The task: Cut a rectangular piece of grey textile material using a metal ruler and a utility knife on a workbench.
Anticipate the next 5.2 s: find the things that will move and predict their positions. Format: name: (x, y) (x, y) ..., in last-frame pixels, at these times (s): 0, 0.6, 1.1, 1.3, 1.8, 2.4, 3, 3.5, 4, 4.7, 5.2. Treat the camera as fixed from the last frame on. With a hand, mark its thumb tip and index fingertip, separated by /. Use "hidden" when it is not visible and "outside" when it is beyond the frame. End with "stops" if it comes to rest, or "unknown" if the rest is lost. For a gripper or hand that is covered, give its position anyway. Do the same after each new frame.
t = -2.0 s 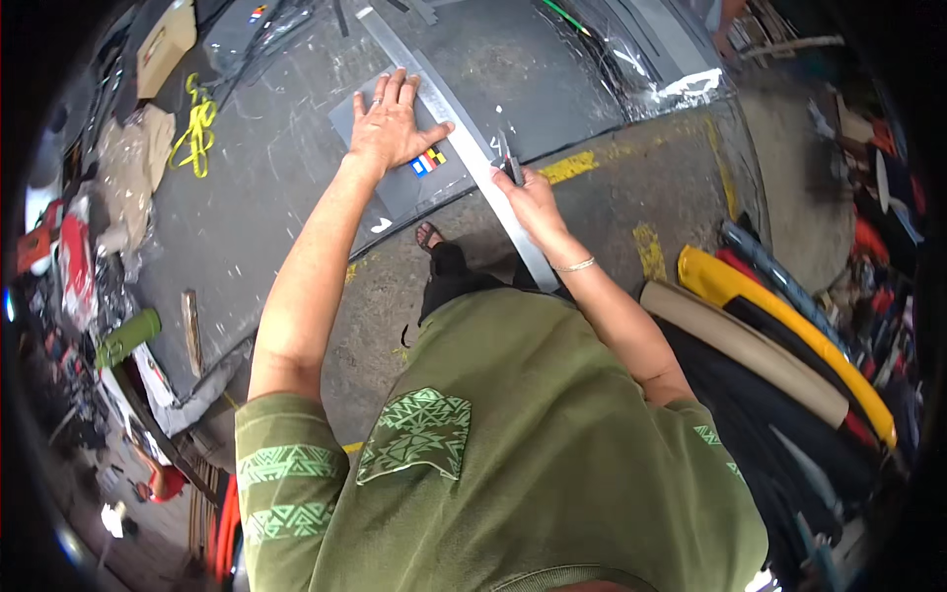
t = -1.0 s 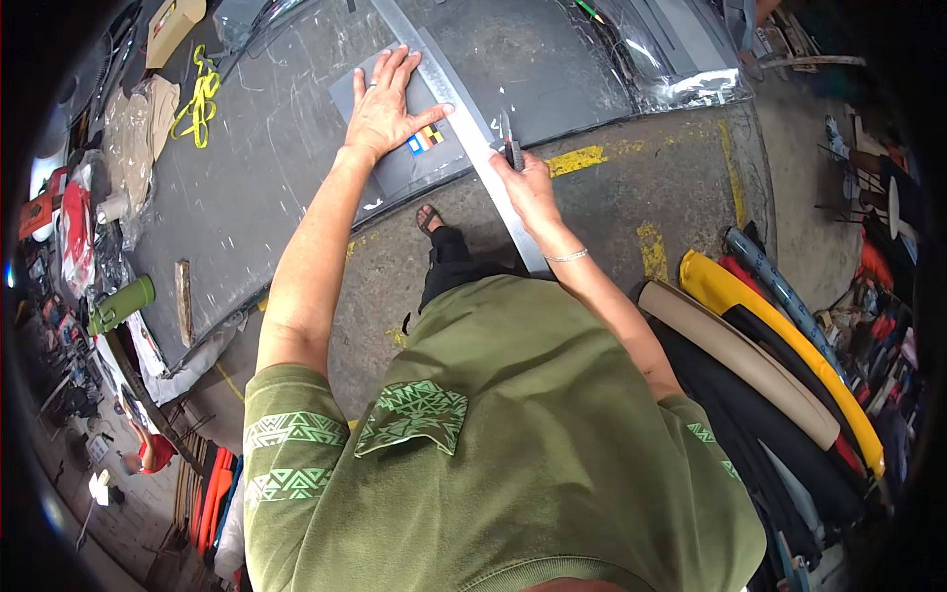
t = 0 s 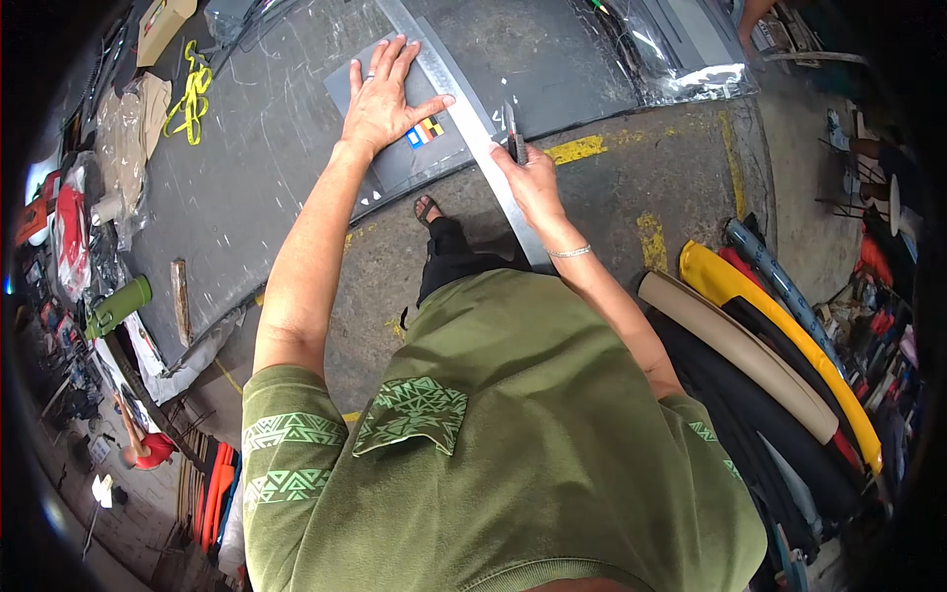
utility knife: (515, 141) (517, 138) (519, 140) (518, 141) (528, 146) (456, 61) (461, 62) (460, 62) (452, 57) (492, 115) (509, 131)
right hand: (496, 148)/(497, 158) (494, 147)/(496, 156) (496, 148)/(499, 158) (495, 149)/(498, 158) (506, 149)/(521, 154) (474, 77)/(464, 44) (475, 74)/(464, 43) (475, 74)/(464, 45) (467, 80)/(458, 40) (512, 133)/(496, 96) (525, 148)/(523, 103)

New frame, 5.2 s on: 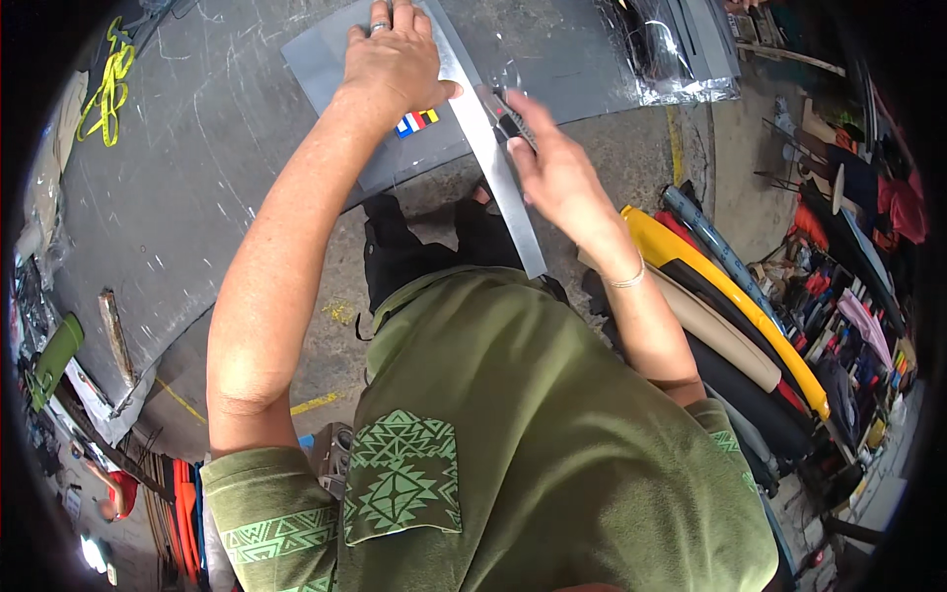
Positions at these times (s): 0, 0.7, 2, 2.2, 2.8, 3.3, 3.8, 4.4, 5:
long metal ruler: (466, 107) (459, 112) (462, 114) (464, 112) (462, 111) (461, 93) (454, 83) (491, 10) (477, 29)
utility knife: (509, 123) (551, 47) (465, 75) (469, 78) (458, 65) (517, 127) (566, 188) (602, 194) (567, 194)
grey textile piece with flag patch: (385, 86) (385, 86) (385, 86) (385, 86) (385, 86) (385, 86) (385, 86) (412, 61) (492, 44)
left hand: (454, 91)/(412, 13) (445, 90)/(397, 10) (442, 88)/(411, 6) (441, 90)/(406, 9) (435, 92)/(400, 10) (456, 87)/(415, 7) (443, 88)/(410, 7) (386, 123)/(363, 94) (410, 122)/(376, 67)
right hand: (526, 143)/(528, 93) outside outside outside outside (605, 44)/(612, 26) (546, 198)/(557, 190) (584, 183)/(589, 191) (548, 187)/(547, 196)

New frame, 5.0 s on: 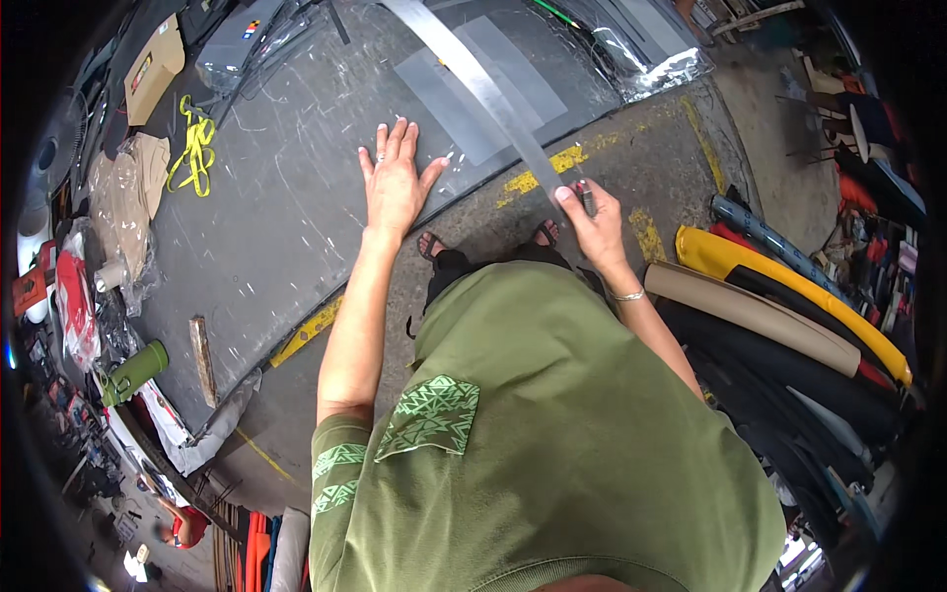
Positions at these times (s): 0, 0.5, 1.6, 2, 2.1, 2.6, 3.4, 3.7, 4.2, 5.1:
long metal ruler: (476, 80) (462, 137) (491, 130) (472, 143) (467, 147) (465, 143) (464, 145) (457, 151) (463, 144) (468, 148)
utility knife: (584, 195) (543, 212) (570, 176) (547, 207) (540, 206) (529, 181) (521, 179) (496, 210) (516, 192) (522, 174)
left hand: (449, 163)/(414, 125) (457, 161)/(418, 125) (416, 103)/(398, 75) (422, 103)/(407, 77) (423, 104)/(408, 77) (433, 110)/(411, 83) (425, 109)/(408, 81) (411, 115)/(404, 82) (414, 114)/(407, 81) (464, 145)/(411, 81)
right hand: (566, 191)/(570, 202) (533, 212)/(545, 214) (562, 193)/(561, 200) (535, 210)/(545, 210) (528, 209)/(539, 211) (514, 190)/(515, 196) (506, 184)/(510, 188) (505, 221)/(504, 190) (518, 202)/(516, 181) (509, 181)/(514, 191)

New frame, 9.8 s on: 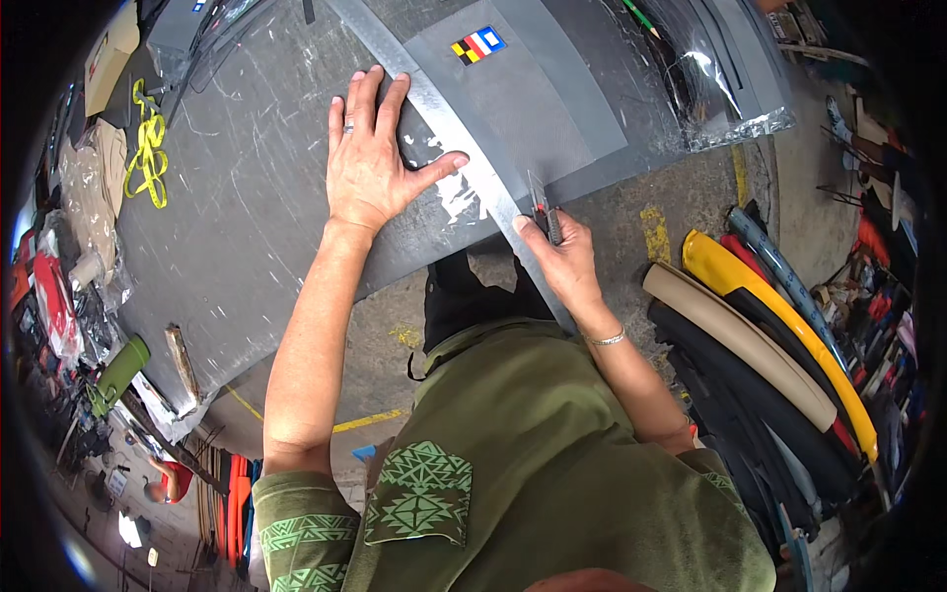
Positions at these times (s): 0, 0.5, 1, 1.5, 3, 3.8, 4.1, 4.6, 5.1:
long metal ruler: (473, 163) (474, 163) (475, 162) (475, 163) (473, 161) (479, 164) (482, 166) (486, 173) (493, 180)
utility knife: (543, 212) (543, 213) (544, 212) (536, 197) (529, 174) (545, 186) (551, 168) (457, 92) (458, 92)
right hand: (524, 222)/(532, 236) (524, 222)/(534, 239) (522, 223)/(529, 234) (523, 213)/(526, 219) (511, 193)/(514, 201) (528, 203)/(538, 200) (556, 198)/(561, 154) (480, 116)/(467, 76) (482, 116)/(465, 75)

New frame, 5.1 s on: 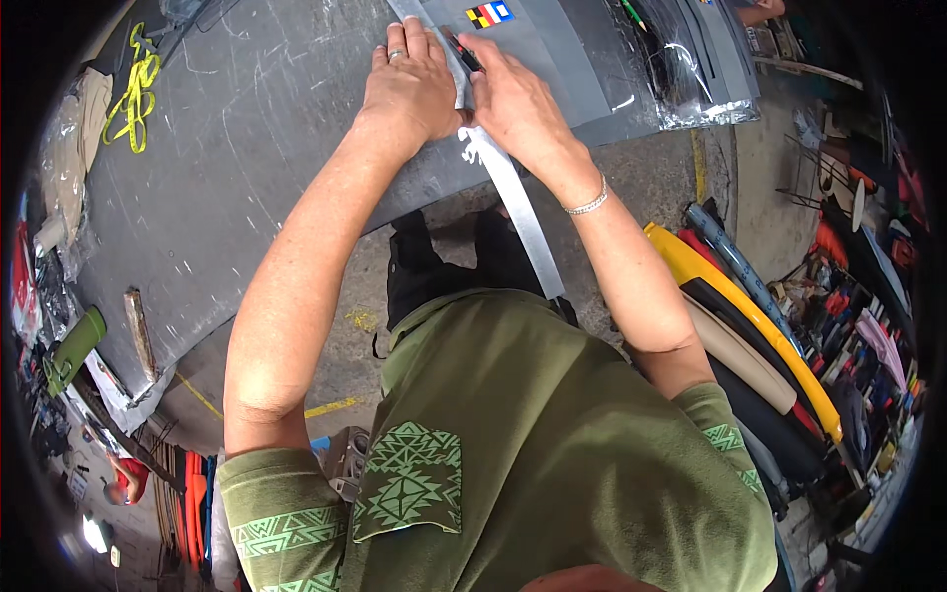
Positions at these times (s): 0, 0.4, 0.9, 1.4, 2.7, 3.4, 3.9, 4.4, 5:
utility knife: (463, 53) (463, 53) (468, 54) (465, 53) (522, 149) (641, 63) (493, 93) (485, 101) (475, 105)
right hand: (483, 76)/(472, 39) (484, 77)/(472, 40) (487, 78)/(474, 39) (487, 73)/(475, 38) (540, 178)/(531, 132) (662, 47)/(656, 37) outside outside outside/(447, 1)

